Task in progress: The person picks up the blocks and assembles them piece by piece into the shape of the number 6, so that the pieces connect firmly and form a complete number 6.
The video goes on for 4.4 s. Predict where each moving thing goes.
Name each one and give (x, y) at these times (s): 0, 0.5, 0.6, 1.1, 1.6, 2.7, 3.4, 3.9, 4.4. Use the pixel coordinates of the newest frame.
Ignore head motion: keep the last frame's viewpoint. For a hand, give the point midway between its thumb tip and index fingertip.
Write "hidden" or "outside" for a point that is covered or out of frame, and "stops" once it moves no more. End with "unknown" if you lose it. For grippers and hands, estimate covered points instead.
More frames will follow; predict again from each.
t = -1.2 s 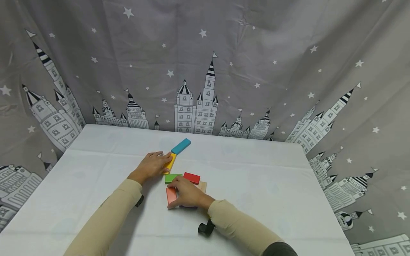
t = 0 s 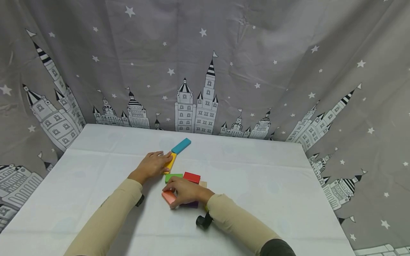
bright yellow block: (206, 208) (206, 208) (206, 208) (206, 208) (206, 208) (206, 208) (225, 203) (226, 203) (223, 206)
right hand: (158, 199) (159, 199) (159, 198) (160, 199) (159, 200) (199, 200) (209, 206) stops

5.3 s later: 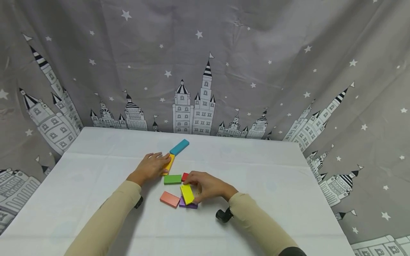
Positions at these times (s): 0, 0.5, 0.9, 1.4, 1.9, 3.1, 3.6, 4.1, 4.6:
bright yellow block: (187, 194) (172, 188) (164, 189) (160, 188) stops
right hand: (179, 193) (164, 188) (158, 187) (153, 187) (152, 186) (151, 189) (152, 189) (160, 191) (162, 196)

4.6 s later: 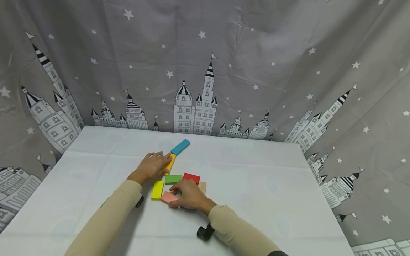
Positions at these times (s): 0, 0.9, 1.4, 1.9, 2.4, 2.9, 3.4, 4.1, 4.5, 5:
left hand: (163, 164) (164, 165) (160, 167) (151, 185) (150, 190) (150, 191) (150, 190) (151, 188) (151, 186) (151, 184)

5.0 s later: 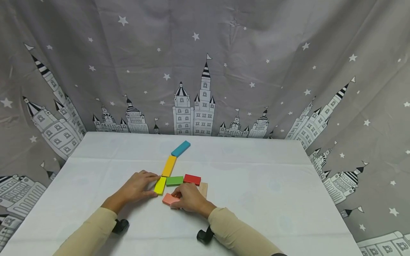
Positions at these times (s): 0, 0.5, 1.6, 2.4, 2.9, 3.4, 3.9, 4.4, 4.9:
salmon pink block: (171, 201) (171, 200) (171, 201) (173, 200) (173, 199) (169, 204) (168, 204) (168, 203) (163, 207)
left hand: (152, 186) (153, 185) (152, 182) (160, 176) (160, 176) (155, 178) stops
right hand: (164, 200) (164, 200) (164, 201) (165, 199) (165, 197) (161, 202) (160, 203) (161, 203) (155, 206)

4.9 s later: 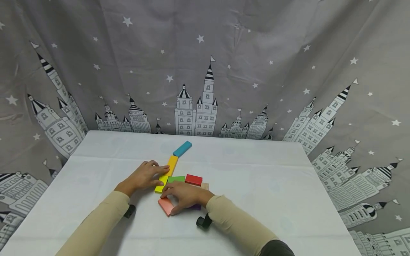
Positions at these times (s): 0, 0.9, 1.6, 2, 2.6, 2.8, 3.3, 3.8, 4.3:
salmon pink block: (167, 206) (158, 207) (157, 206) stops
right hand: (158, 206) (150, 208) (149, 207) (148, 205) (149, 204) (149, 204) (149, 203) (159, 197) (178, 201)

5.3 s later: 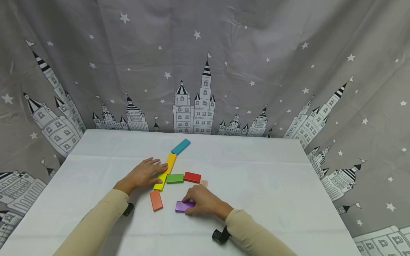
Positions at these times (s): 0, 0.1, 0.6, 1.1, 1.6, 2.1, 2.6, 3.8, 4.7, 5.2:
purple block: (185, 207) (183, 208) (176, 213) (171, 214) (168, 215) stops
natural wood block: (204, 184) (204, 184) (204, 184) (204, 184) (204, 184) (204, 184) (204, 184) (202, 188) (197, 197) (190, 202)
right hand: (176, 207) (174, 209) (167, 213) (162, 215) (160, 215) (159, 214) (160, 212) (195, 188) (188, 197) (181, 202)

